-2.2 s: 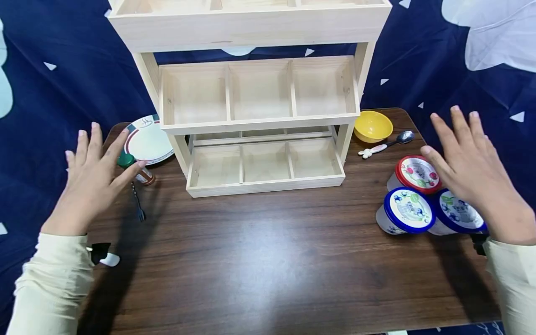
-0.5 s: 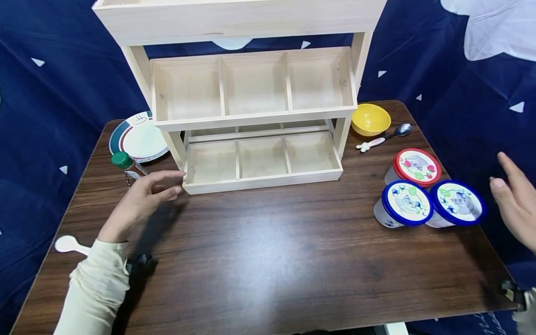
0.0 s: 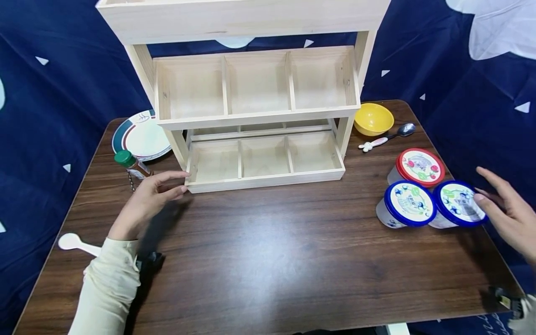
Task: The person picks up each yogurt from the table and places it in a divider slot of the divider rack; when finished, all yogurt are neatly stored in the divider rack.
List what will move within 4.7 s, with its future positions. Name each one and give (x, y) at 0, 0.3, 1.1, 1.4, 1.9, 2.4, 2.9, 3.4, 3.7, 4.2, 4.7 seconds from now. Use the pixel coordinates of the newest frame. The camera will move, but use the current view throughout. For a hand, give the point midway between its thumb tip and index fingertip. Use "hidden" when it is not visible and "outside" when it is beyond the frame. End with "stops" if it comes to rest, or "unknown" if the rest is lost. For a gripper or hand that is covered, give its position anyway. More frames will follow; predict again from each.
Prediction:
blue-lidded yogurt cup: (456, 206) (456, 206) (456, 204) (456, 203) (470, 195) (488, 185) (473, 170) (450, 159) (441, 156) (426, 151) (396, 148)
right hand: (474, 181) (464, 189) (456, 202) (458, 200) unknown

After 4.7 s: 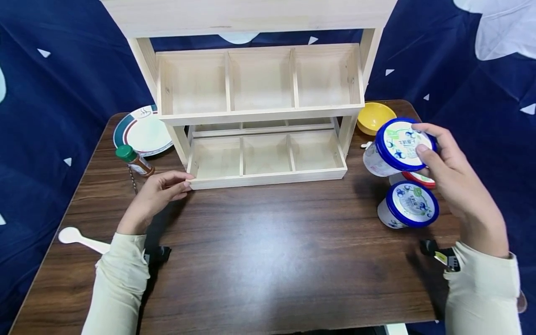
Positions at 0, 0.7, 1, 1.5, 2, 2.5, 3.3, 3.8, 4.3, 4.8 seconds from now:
blue-lidded yogurt cup: (399, 148) (368, 144) (358, 142) (336, 147) (319, 148) (303, 150) (272, 149) (256, 150) (233, 151) (219, 151)
right hand: (412, 137) (374, 130) (363, 128) (339, 133) (320, 134) (303, 137) (271, 136) (254, 137) (231, 137) (216, 136)

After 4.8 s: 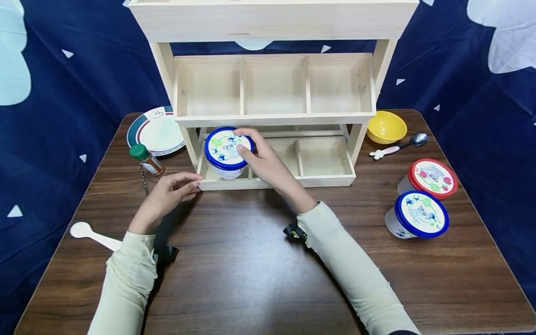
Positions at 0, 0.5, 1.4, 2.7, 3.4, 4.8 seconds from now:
right hand: (228, 139) (227, 142) (234, 146) (294, 148) (346, 150) (414, 168)

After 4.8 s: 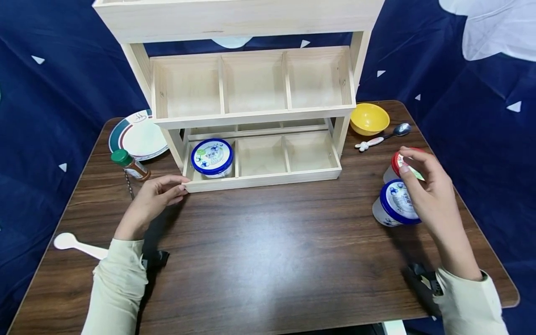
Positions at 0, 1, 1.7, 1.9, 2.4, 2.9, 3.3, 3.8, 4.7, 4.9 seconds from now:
blue-lidded yogurt cup: (398, 203) (398, 203) (398, 203) (398, 203) (398, 203) (402, 203) (400, 202) (400, 197) (381, 164) (375, 156)
right hand: (395, 158) (428, 171) (433, 184) (428, 190) (416, 196) (407, 198) (405, 197) (407, 192) (388, 159) (383, 151)

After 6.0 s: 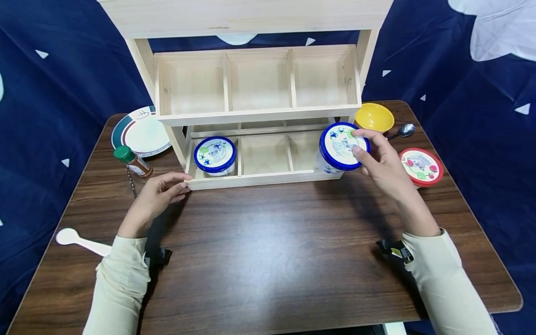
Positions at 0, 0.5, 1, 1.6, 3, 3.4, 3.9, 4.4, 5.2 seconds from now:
blue-lidded yogurt cup: (343, 149) (320, 148) (296, 145) (277, 147) (261, 152) stops
right hand: (347, 138) (324, 137) (299, 135) (278, 138) (265, 143) (271, 143) (281, 141) (304, 142) (351, 138)

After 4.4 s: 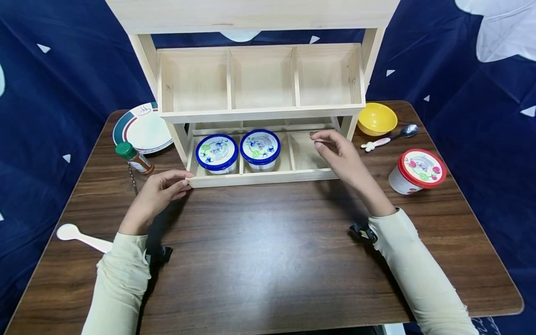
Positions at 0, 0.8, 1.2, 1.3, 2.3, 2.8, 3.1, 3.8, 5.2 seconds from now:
red-lidded yogurt cup: (417, 171) (417, 171) (417, 171) (417, 171) (417, 171) (417, 171) (417, 171) (424, 171) (395, 151)
right hand: (307, 141) (354, 138) (374, 138) (382, 137) (440, 150) (442, 161) (435, 165) (424, 166) (393, 142)

